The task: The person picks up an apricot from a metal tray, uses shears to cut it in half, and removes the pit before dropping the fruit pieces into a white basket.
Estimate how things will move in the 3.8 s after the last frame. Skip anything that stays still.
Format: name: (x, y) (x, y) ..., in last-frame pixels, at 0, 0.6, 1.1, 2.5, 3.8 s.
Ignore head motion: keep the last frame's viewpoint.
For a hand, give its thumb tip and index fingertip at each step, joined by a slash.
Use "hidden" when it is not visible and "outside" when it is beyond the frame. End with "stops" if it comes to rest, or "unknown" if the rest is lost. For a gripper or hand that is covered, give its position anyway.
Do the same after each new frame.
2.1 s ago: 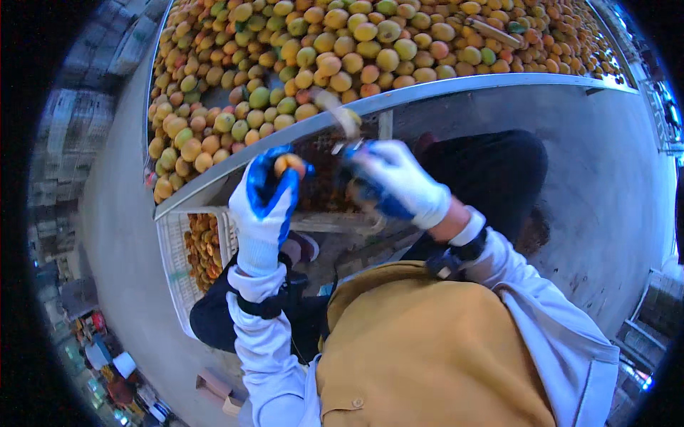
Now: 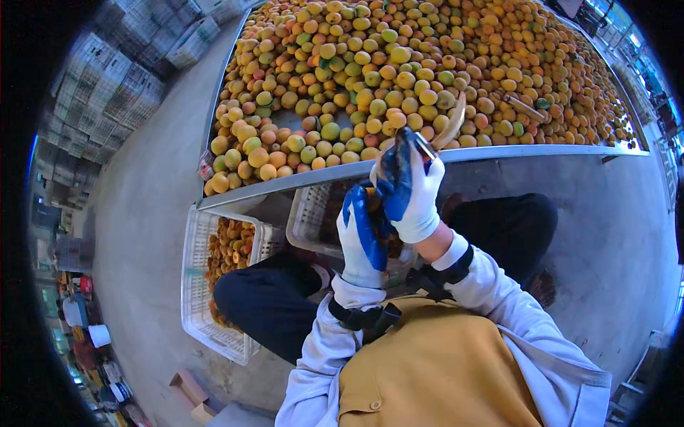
curved knife with red and black handle: (433, 146) (450, 150) (444, 151) (394, 193) (386, 199)
orange apricot: (371, 199) (391, 206) (386, 205) (366, 201) hidden
left hand: (359, 198)/(372, 189) (372, 200)/(383, 195) (372, 201)/(379, 195) (355, 195)/(366, 197) (297, 129)/(297, 117)
right hand: (403, 140)/(394, 146) (429, 146)/(419, 164) (421, 145)/(413, 161) (377, 210)/(379, 204) (385, 216)/(391, 204)

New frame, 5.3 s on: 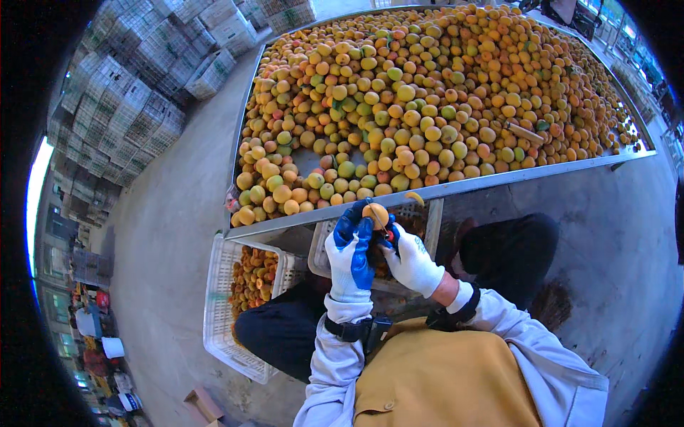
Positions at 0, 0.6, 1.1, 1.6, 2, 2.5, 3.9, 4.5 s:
curved knife with red and black handle: (389, 232) (386, 232) (405, 211) (409, 223) (406, 221) (449, 184) (433, 193) (429, 210)
orange apricot: (375, 216) (382, 222) (389, 233) (374, 232) (361, 239) (390, 237) (391, 238) (398, 251)
left hand: (368, 221)/(363, 202) (379, 225)/(382, 214) (396, 243)/(384, 219) (350, 228)/(356, 219) (340, 230)/(360, 227) (376, 231)/(391, 224) (381, 231)/(391, 231) (385, 233)/(399, 224)
right hand: (382, 248)/(381, 228) (387, 249)/(377, 257) (395, 224)/(394, 225) (390, 246)/(388, 229) (393, 231)/(394, 218) (424, 179)/(415, 188) (415, 189)/(404, 202) (401, 218)/(396, 216)

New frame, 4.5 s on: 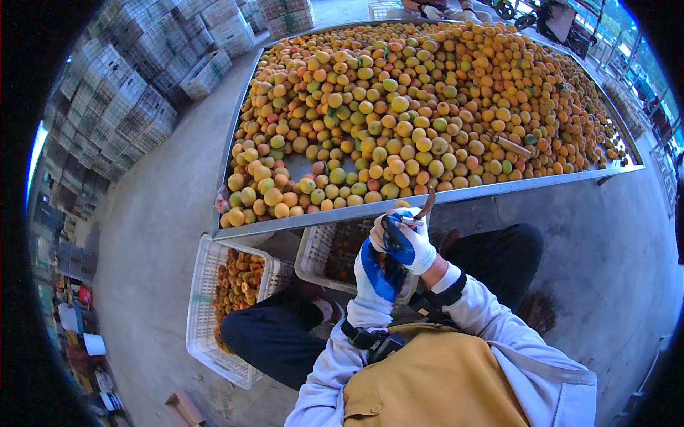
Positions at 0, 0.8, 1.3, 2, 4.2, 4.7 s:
curved knife with red and black handle: (417, 218) (418, 206) (403, 236) (447, 203) (409, 207) (382, 227)
orange apricot: (385, 258) (378, 249) (384, 269) (378, 248) (348, 228) (368, 231)
left hand: (373, 240)/(387, 231) (369, 241)/(378, 240) (384, 250)/(389, 234) (371, 241)/(382, 241) (339, 218)/(348, 217) (364, 230)/(358, 213)
right hand: (390, 225)/(384, 223) (402, 202)/(393, 219) (378, 250)/(377, 223) (427, 194)/(419, 217) (392, 211)/(387, 221) (365, 236)/(368, 244)

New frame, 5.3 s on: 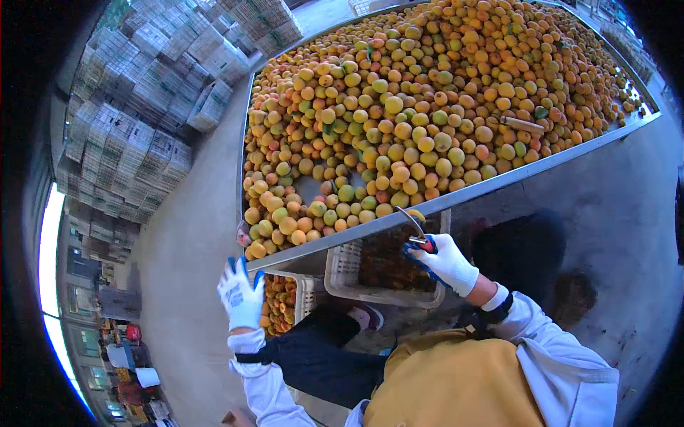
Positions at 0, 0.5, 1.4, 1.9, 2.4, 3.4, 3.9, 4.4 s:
curved knife with red and black handle: (422, 237) (425, 240) (394, 259) (391, 270) (389, 265) (396, 253) (393, 266) (416, 234)
yellow-orange apricot: hidden hidden (348, 235) (352, 248) (360, 243) (378, 246) (383, 257) (382, 252)
left hand: (259, 270)/(243, 255) (349, 174)/(347, 154) (341, 249)/(335, 220) (353, 263)/(349, 227) (361, 254)/(369, 235) (388, 245)/(384, 241) (385, 255)/(389, 254) (390, 255)/(373, 237)
right hand: (408, 254)/(411, 255) (414, 254)/(418, 250) (393, 277)/(397, 265) (388, 290)/(391, 282) (385, 279)/(387, 264) (390, 270)/(381, 270) (395, 273)/(386, 279) (405, 249)/(403, 245)

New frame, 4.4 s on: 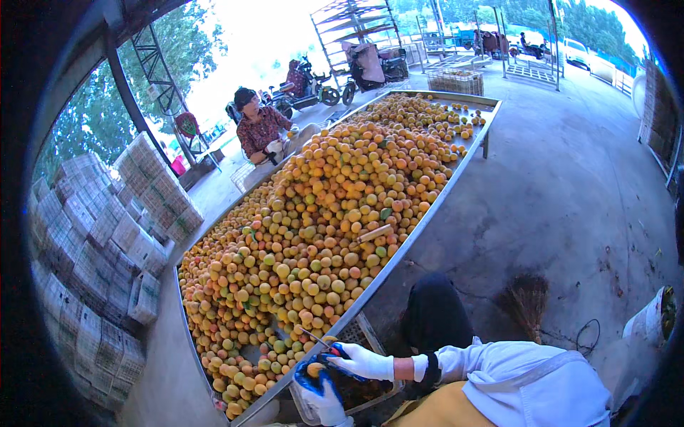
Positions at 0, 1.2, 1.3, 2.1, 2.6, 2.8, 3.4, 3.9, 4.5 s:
curved knife with red and black handle: (330, 348) (330, 357) (329, 358) (319, 338) (341, 351) (334, 333) (332, 321) (331, 322) (332, 363)
yellow-orange apricot: (316, 370) (321, 371) (322, 375) (330, 382) (340, 377) (339, 375) (346, 376) (342, 374) (321, 369)
left hand: (323, 370)/(306, 364) (312, 373)/(321, 365) (310, 375)/(319, 367) (311, 381)/(332, 376) (318, 375)/(328, 363) (342, 370)/(331, 363) (346, 369)/(339, 359) (324, 369)/(331, 363) (312, 371)/(314, 364)
right hand: (327, 360)/(327, 360) (327, 376)/(321, 368) (328, 373)/(322, 367) (312, 351)/(310, 355) (322, 364)/(314, 361) (317, 339)/(318, 351) (323, 321)/(333, 336) (328, 325)/(334, 341) (327, 374)/(326, 370)

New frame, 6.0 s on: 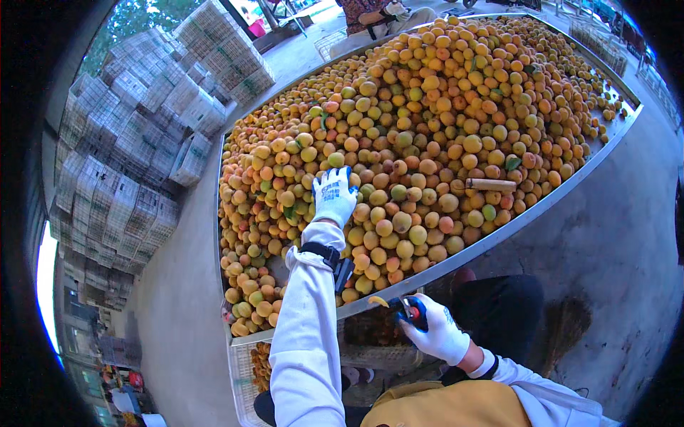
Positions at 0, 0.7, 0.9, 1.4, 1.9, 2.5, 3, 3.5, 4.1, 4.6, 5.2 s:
curved knife with red and black handle: (409, 310) (376, 327) (370, 338) (370, 333) (371, 328) (371, 334) (372, 340) (371, 310) (368, 324) (375, 320) (374, 331)
yellow apricot: hidden (333, 313) (329, 329) (345, 329) (349, 328) (355, 329) (353, 333) (363, 337) (353, 349) (364, 341) (355, 351)
left hand: (355, 189)/(346, 168) (336, 326)/(330, 292) (334, 343)/(325, 308) (341, 340)/(347, 316) (346, 333)/(350, 317) (353, 326)/(360, 324) (347, 336)/(359, 326) (376, 349)/(346, 330) (352, 353)/(348, 333) (378, 349)/(358, 331) (355, 359)/(354, 340)
right hand: (401, 324)/(402, 305) (378, 344)/(377, 338) (373, 354)/(374, 350) (361, 345)/(359, 336) (367, 340)/(362, 340) (367, 340)/(357, 338) (363, 346)/(360, 346) (360, 325)/(355, 325) (355, 335)/(354, 335) (366, 326)/(366, 335) (361, 340)/(356, 342)

